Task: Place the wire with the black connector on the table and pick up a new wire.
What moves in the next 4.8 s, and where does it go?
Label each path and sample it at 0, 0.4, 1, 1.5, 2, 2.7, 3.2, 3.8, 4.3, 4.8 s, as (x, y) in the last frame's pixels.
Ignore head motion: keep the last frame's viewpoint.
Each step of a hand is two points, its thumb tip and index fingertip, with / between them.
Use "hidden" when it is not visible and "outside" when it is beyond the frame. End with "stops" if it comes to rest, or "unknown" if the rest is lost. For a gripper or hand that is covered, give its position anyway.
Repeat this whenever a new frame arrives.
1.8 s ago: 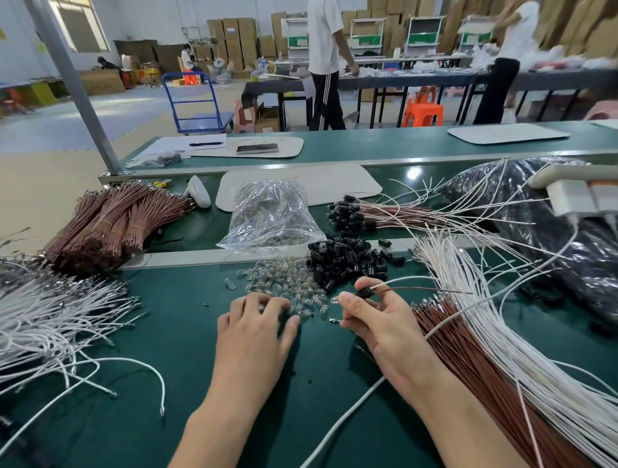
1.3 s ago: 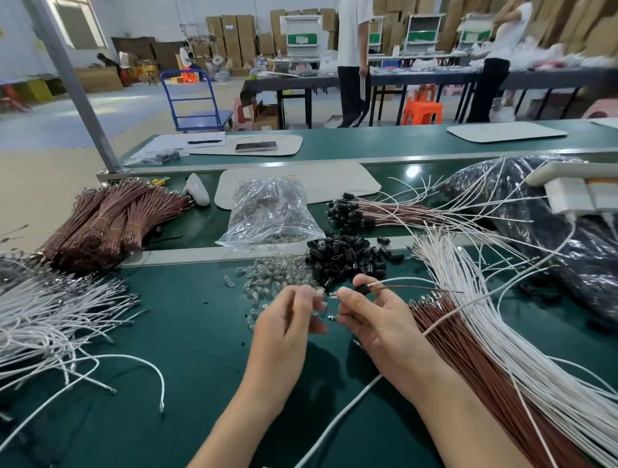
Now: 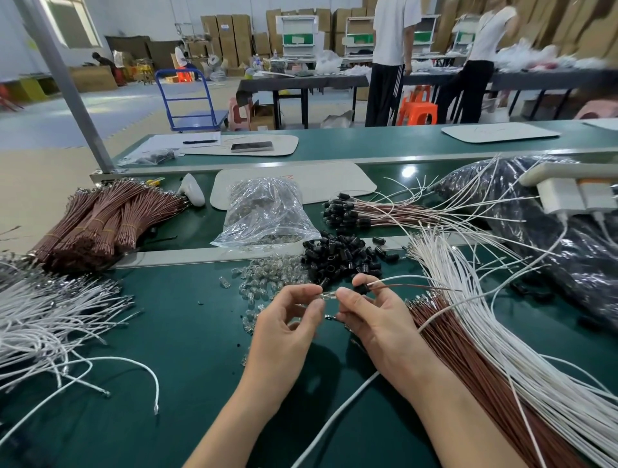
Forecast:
small clear plastic insert: (322, 296) (322, 298) (325, 302) (324, 300) (325, 301) (324, 301) (325, 304) (324, 307) (322, 310) (326, 306)
left hand: (322, 301)/(324, 290) (322, 304)/(325, 297) (325, 310)/(327, 302) (323, 307)/(326, 297) (324, 309)/(327, 300) (320, 309)/(327, 294) (319, 314)/(327, 299) (324, 315)/(330, 301) (324, 316)/(330, 307) (329, 314)/(333, 303)
right hand: (340, 295)/(349, 281) (339, 297)/(348, 284) (340, 298)/(347, 289) (337, 296)/(348, 288) (338, 296)/(348, 289) (335, 297)/(348, 290) (335, 302)/(344, 297) (333, 304)/(342, 296) (331, 307)/(338, 297) (334, 302)/(335, 293)

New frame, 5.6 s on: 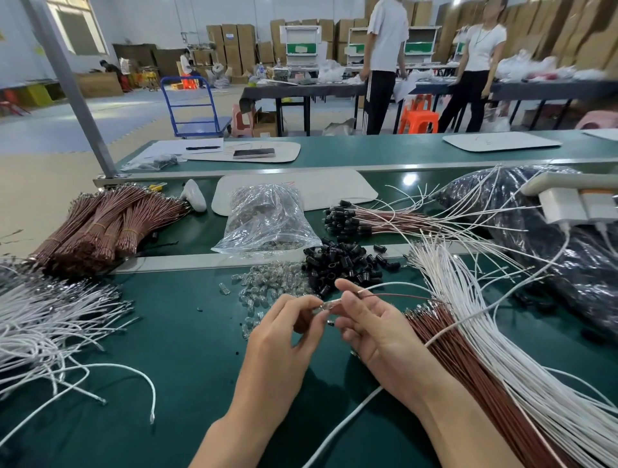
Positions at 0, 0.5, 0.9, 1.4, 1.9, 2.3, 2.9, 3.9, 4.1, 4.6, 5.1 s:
white and brown wire pair with black connector: (379, 288) (364, 284) (362, 287) (360, 286) (361, 291) (363, 291) (359, 308) stops
left hand: (324, 315)/(325, 312) (321, 311)/(323, 309) (319, 318)/(320, 306) (321, 313)/(324, 303) (316, 314)/(321, 300) (313, 311)/(322, 300) (313, 310)/(297, 313) (318, 309)/(294, 318) (318, 308)/(289, 340) (314, 309)/(289, 347) (306, 307)/(292, 322)
right hand: (345, 298)/(332, 285) (339, 298)/(323, 294) (337, 302)/(323, 297) (337, 300)/(324, 294) (336, 301)/(324, 298) (337, 297)/(329, 293) (321, 304)/(326, 306) (333, 300)/(327, 302) (335, 299)/(327, 302) (332, 299)/(327, 304) (328, 300)/(325, 305)

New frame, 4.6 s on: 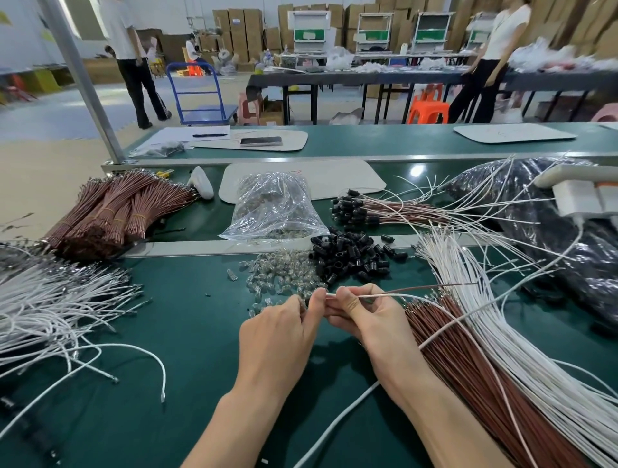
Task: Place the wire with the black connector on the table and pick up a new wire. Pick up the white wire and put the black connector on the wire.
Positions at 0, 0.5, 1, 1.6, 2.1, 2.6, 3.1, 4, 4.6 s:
white and brown wire pair with black connector: (369, 295) (367, 295) (370, 296) (372, 286) (370, 291) (368, 296) (368, 297) (402, 151) (398, 198)
left hand: (321, 296)/(296, 332) (314, 294)/(299, 308) (317, 293)/(297, 322) (327, 292)/(323, 288) (321, 291)/(306, 308) (317, 291)/(303, 318) (315, 294)/(306, 319) (330, 184)/(330, 173) (336, 200)/(336, 191)
right hand: (340, 286)/(333, 292) (335, 288)/(332, 293) (334, 287)/(330, 293) (337, 278)/(325, 283) (328, 285)/(317, 293) (323, 289)/(311, 299) (322, 294)/(311, 303) (473, 115)/(456, 118) (450, 186)/(451, 172)

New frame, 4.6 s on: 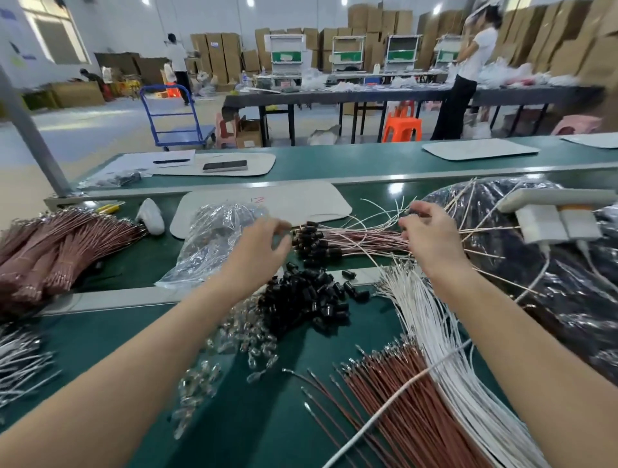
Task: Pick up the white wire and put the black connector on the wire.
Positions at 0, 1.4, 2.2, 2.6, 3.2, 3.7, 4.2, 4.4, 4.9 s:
single brown wire: hidden (219, 326) (182, 293) (260, 354) (263, 358) (264, 349) (262, 356) (266, 361) (298, 335)
black connector: hidden hidden (336, 309) (350, 309) (325, 325) (323, 326) (303, 337) (272, 361) (286, 344)
left hand: (288, 236)/(290, 225) (159, 347)/(165, 331) (168, 334)/(166, 329) (240, 370)/(235, 374) (243, 373)/(242, 374) (238, 369)/(236, 371) (234, 373)/(238, 372) (243, 381)/(244, 371) (245, 376)/(245, 369)
right hand: (409, 217)/(410, 201) (274, 359)/(269, 356) (322, 309)/(330, 295) (343, 311)/(338, 300) (327, 331)/(326, 310) (325, 336)/(327, 303) (303, 351)/(303, 312) (275, 366)/(271, 339) (288, 357)/(283, 326)

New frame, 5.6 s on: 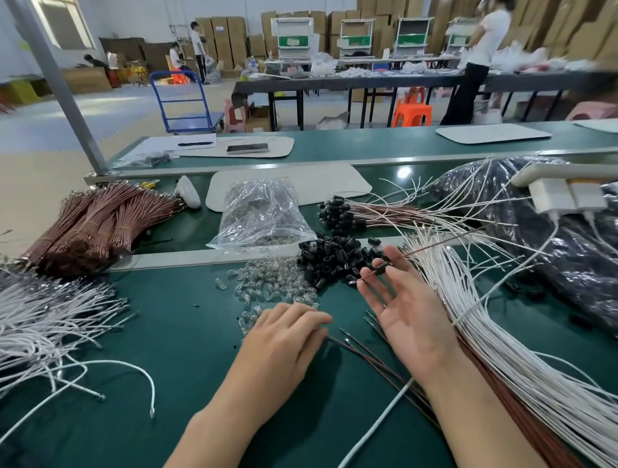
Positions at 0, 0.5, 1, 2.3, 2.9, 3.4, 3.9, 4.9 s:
single brown wire: (417, 251) (430, 253) (510, 259) (554, 270) (551, 268) (448, 244) (413, 256) (414, 266)
black connector: (380, 268) (390, 264) (442, 256) (478, 265) (478, 263) (404, 259) (376, 273) (382, 273)
single white wire: hidden hidden hidden hidden (429, 218) (290, 216) (274, 280) (218, 288)
left hand: (325, 329)/(328, 321) (317, 339)/(339, 328) (385, 356)/(384, 350) (398, 236)/(400, 246) (430, 186)/(431, 192) (270, 191)/(285, 192) (231, 273)/(245, 273) (271, 277)/(283, 276)
right hand: (381, 270)/(379, 248) (387, 266)/(391, 245) (437, 256)/(447, 237) (480, 259)/(488, 248) (476, 260)/(482, 249) (405, 261)/(401, 245) (377, 271)/(370, 256) (385, 269)/(375, 259)

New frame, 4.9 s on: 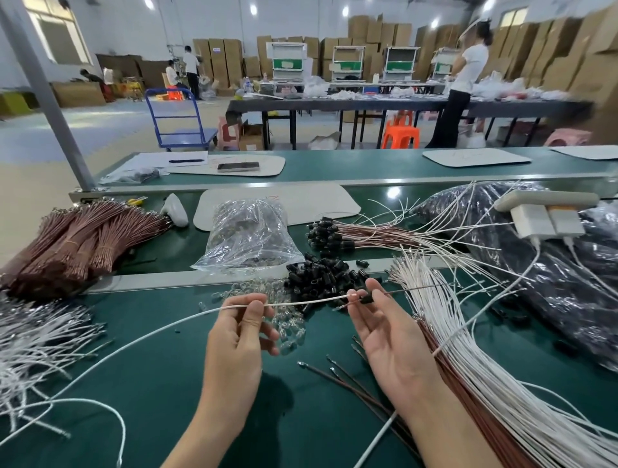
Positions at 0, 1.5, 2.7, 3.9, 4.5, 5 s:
single brown wire: (398, 291) (389, 295) (356, 307) (308, 303) (308, 306) (306, 275)
black connector: (367, 298) (348, 297) (295, 307) (246, 291) (240, 293) (236, 288)
single white wire: (198, 315) (179, 320) (251, 313) (343, 283) (343, 279) (329, 272)
left hand: (254, 302)/(266, 301) (253, 303)/(264, 301) (283, 310)/(288, 302) (232, 294)/(238, 290) (226, 295)/(235, 291) (227, 294)/(235, 294)
right hand: (370, 294)/(360, 283) (354, 305)/(348, 274) (337, 302)/(325, 304) (449, 275)/(440, 273) (455, 278)/(445, 276) (341, 311)/(333, 296)

